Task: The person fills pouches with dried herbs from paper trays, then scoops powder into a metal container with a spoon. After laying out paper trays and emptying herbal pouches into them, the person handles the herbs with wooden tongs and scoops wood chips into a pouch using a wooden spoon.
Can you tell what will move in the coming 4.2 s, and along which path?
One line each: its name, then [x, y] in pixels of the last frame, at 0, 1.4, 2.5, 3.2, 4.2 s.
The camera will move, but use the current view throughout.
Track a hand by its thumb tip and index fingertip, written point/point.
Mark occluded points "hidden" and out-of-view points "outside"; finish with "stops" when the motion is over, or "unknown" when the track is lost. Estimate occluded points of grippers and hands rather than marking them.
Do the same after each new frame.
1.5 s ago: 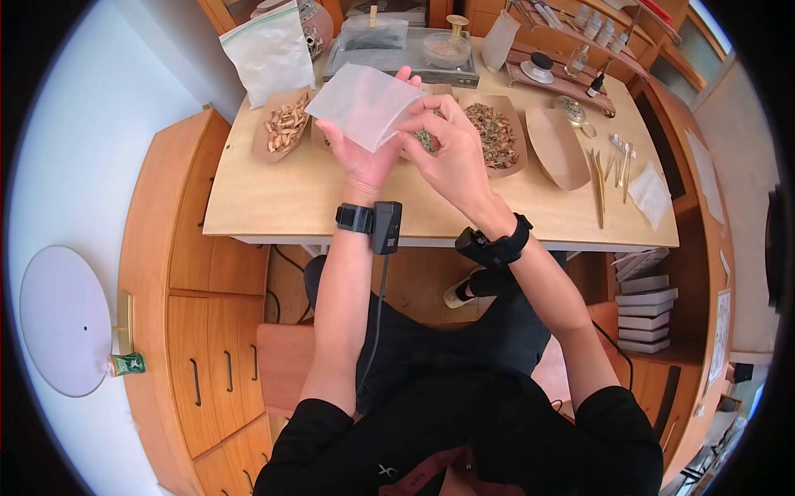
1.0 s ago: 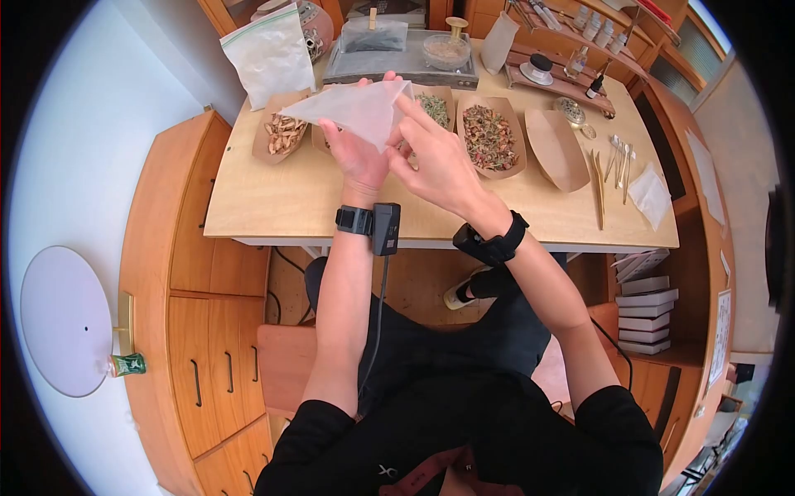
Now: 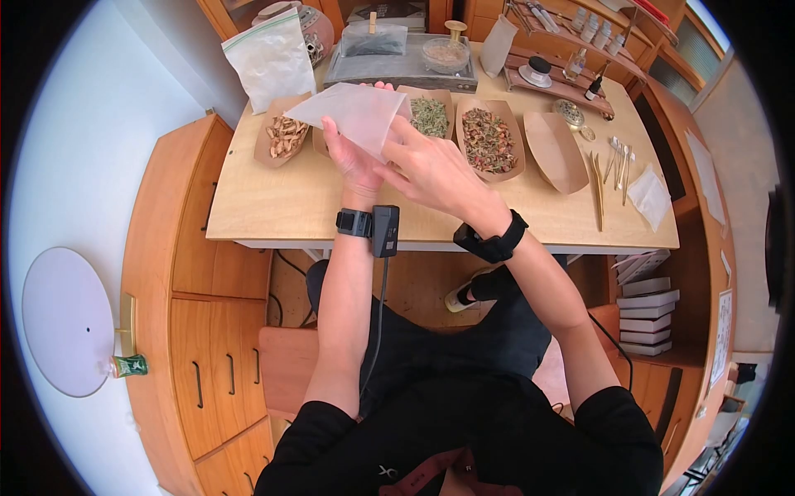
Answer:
translucent white pouch: [355, 115] [271, 139] [278, 167] [295, 123] [334, 111]
brown paper tray for chopped root pieces: [323, 140] [359, 164] [383, 189] [424, 174] [415, 115]
left hand: [317, 117]/[368, 86] [241, 151]/[262, 114] [256, 169]/[274, 143] [262, 130]/[285, 100] [317, 107]/[356, 83]
right hand: [391, 172]/[393, 159] [390, 215]/[392, 194] [388, 224]/[418, 185] [441, 209]/[472, 165] [457, 138]/[485, 102]

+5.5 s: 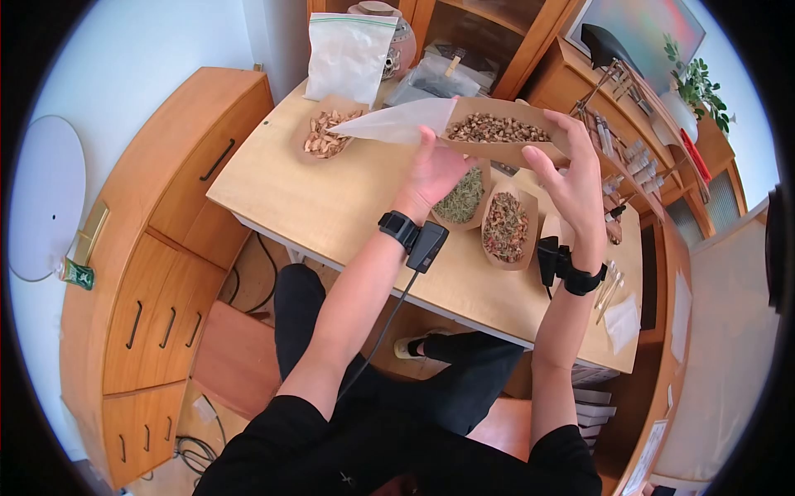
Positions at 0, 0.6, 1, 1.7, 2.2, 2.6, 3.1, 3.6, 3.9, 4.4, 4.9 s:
translucent white pouch: [400, 122] [405, 128] [410, 132] [408, 137] [409, 137] [410, 138] stops
brown paper tray for chopped root pieces: [503, 130] [509, 135] [516, 137] [517, 135] [517, 135] [517, 135] [516, 133] [519, 133] stops
left hand: [420, 126]/[461, 101] [428, 133]/[460, 106] [435, 136]/[465, 111] [437, 142]/[466, 112] [436, 142]/[464, 110] [436, 141]/[465, 109] [435, 139]/[464, 111] [437, 141]/[466, 111] [439, 141]/[467, 112] stops
right hand: [526, 149]/[550, 115] [529, 161]/[549, 118] [537, 158]/[555, 123] [541, 157]/[557, 122] [540, 156]/[556, 123] [539, 158]/[557, 123] [535, 158]/[553, 123] [540, 150]/[557, 122] [540, 148]/[557, 120] [539, 146]/[555, 120] [545, 137]/[559, 118]

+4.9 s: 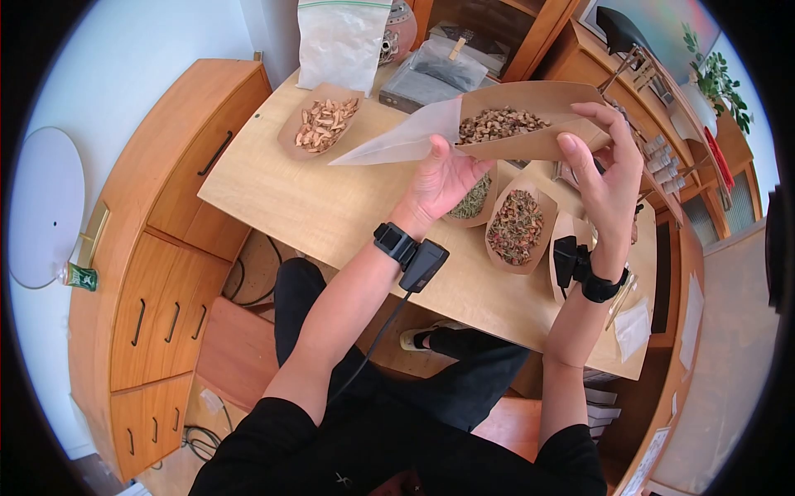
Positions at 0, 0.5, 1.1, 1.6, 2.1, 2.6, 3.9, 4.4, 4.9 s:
translucent white pouch: [406, 136] [408, 138] [415, 140] [424, 172] [431, 194] stops
brown paper tray for chopped root pieces: [529, 120] [530, 119] [530, 115] [543, 149] [555, 182] [554, 181] [539, 168] [513, 183] [485, 202]
left hand: [436, 136]/[473, 104] [436, 135]/[472, 104] [438, 139]/[477, 111] [450, 176]/[494, 142] [467, 209]/[505, 163] [477, 211]/[506, 172] [458, 213]/[503, 183] [460, 204]/[505, 186] [455, 202]/[510, 175]
right hand: [559, 133]/[576, 110] [562, 133]/[578, 109] [562, 128]/[583, 99] [587, 169]/[610, 133] [605, 207]/[626, 167] [605, 201]/[625, 164] [579, 206]/[611, 152] [548, 236]/[572, 177] [520, 250]/[532, 211]

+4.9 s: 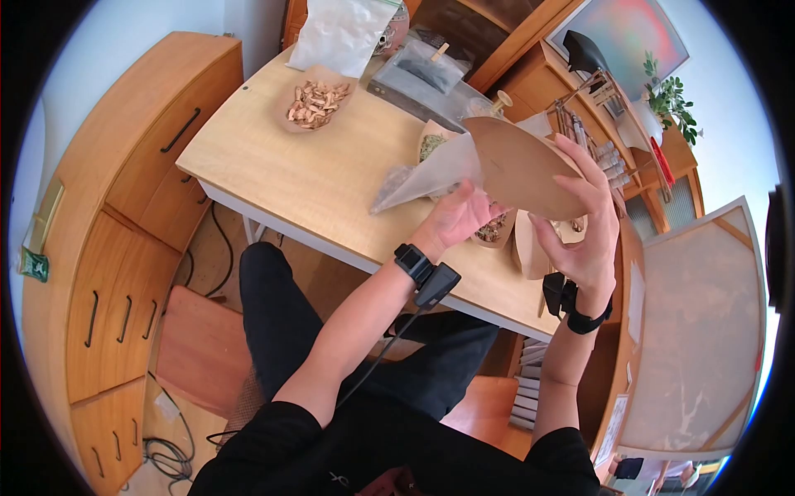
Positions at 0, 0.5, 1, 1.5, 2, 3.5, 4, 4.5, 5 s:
translucent white pouch: [434, 171] [435, 172] [435, 173] [443, 173] [441, 174] [440, 173] [441, 168] [436, 159] [457, 175]
brown paper tray for chopped root pieces: [524, 169] [535, 166] [548, 169] [605, 231] [520, 111] [372, 130] stops
left hand: [466, 177]/[503, 161] [466, 178]/[504, 161] [468, 181]/[502, 158] [463, 181]/[496, 143] [469, 181]/[497, 149] [483, 189]/[501, 145] [492, 199]/[503, 151] [498, 210]/[511, 166] [521, 267]/[535, 241]
right hand: [534, 209]/[560, 175] [548, 209]/[577, 178] [564, 217]/[601, 189] [619, 272]/[632, 259] [537, 187]/[549, 157] [509, 192]/[511, 179] [484, 179]/[491, 173] [480, 151]/[483, 140] [507, 159]/[500, 154]

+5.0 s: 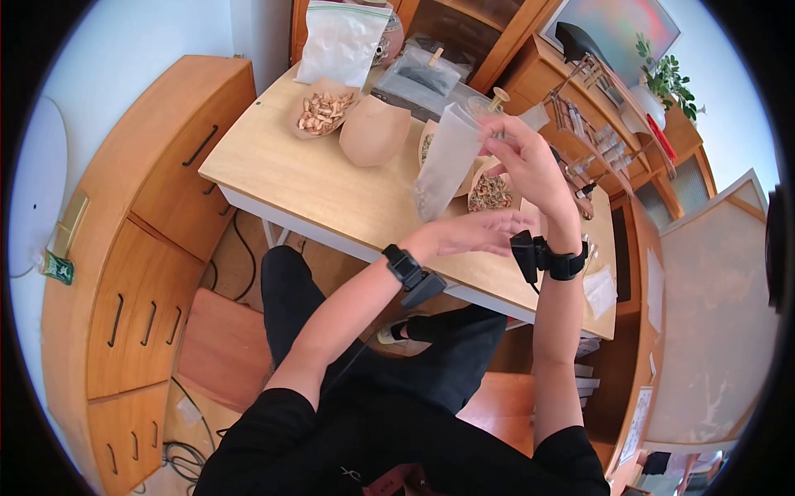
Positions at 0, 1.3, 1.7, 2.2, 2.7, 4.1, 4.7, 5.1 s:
translucent white pouch: [446, 160] [501, 198] [498, 199] [492, 192] [487, 183] [481, 179] stops
left hand: [518, 243]/[533, 221] [482, 177]/[476, 173] [484, 183]/[478, 178] [471, 190]/[465, 186] [464, 174]/[455, 174] [455, 165]/[447, 165] [456, 165]/[453, 161] [458, 167]/[462, 142]
right hand: [490, 140]/[483, 137] [550, 195]/[544, 186] [518, 214]/[521, 208] [518, 206]/[515, 206] [524, 194]/[518, 192] [516, 192]/[514, 196] [514, 193]/[515, 188] [508, 194]/[511, 183]

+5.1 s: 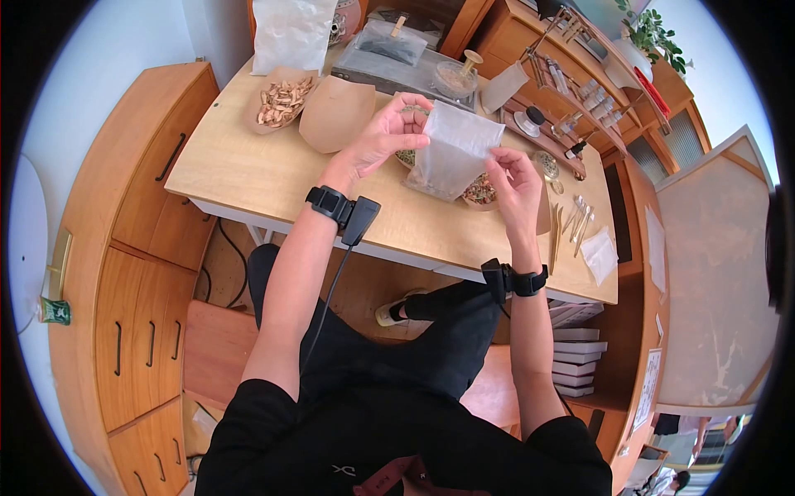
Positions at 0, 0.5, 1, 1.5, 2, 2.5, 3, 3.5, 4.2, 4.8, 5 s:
translucent white pouch: [453, 151] [449, 158] [445, 167] [444, 170] [441, 170] [460, 121] [438, 111] [433, 103] [430, 100] [437, 107] [442, 110]
wooden clothespin: hidden hidden hidden hidden hidden hidden hidden hidden [572, 34] [540, 40] [508, 47]
left hand: [428, 140]/[429, 112] [429, 148]/[432, 132] [428, 142]/[424, 136] [429, 141]/[426, 136] [428, 141]/[424, 135] [427, 142]/[442, 114] [424, 127]/[428, 99] [414, 116]/[419, 92] [413, 112]/[416, 90] [415, 115]/[424, 102] [420, 119]/[430, 105]
right hand: [488, 163]/[491, 151] [483, 167]/[487, 153] [485, 162]/[486, 155] [473, 162]/[472, 154] [458, 159]/[460, 151] [480, 101]/[480, 102] [456, 81]/[454, 87] [565, 39]/[559, 46] [562, 35]/[568, 46] [533, 48]/[530, 69] [516, 54]/[523, 77]

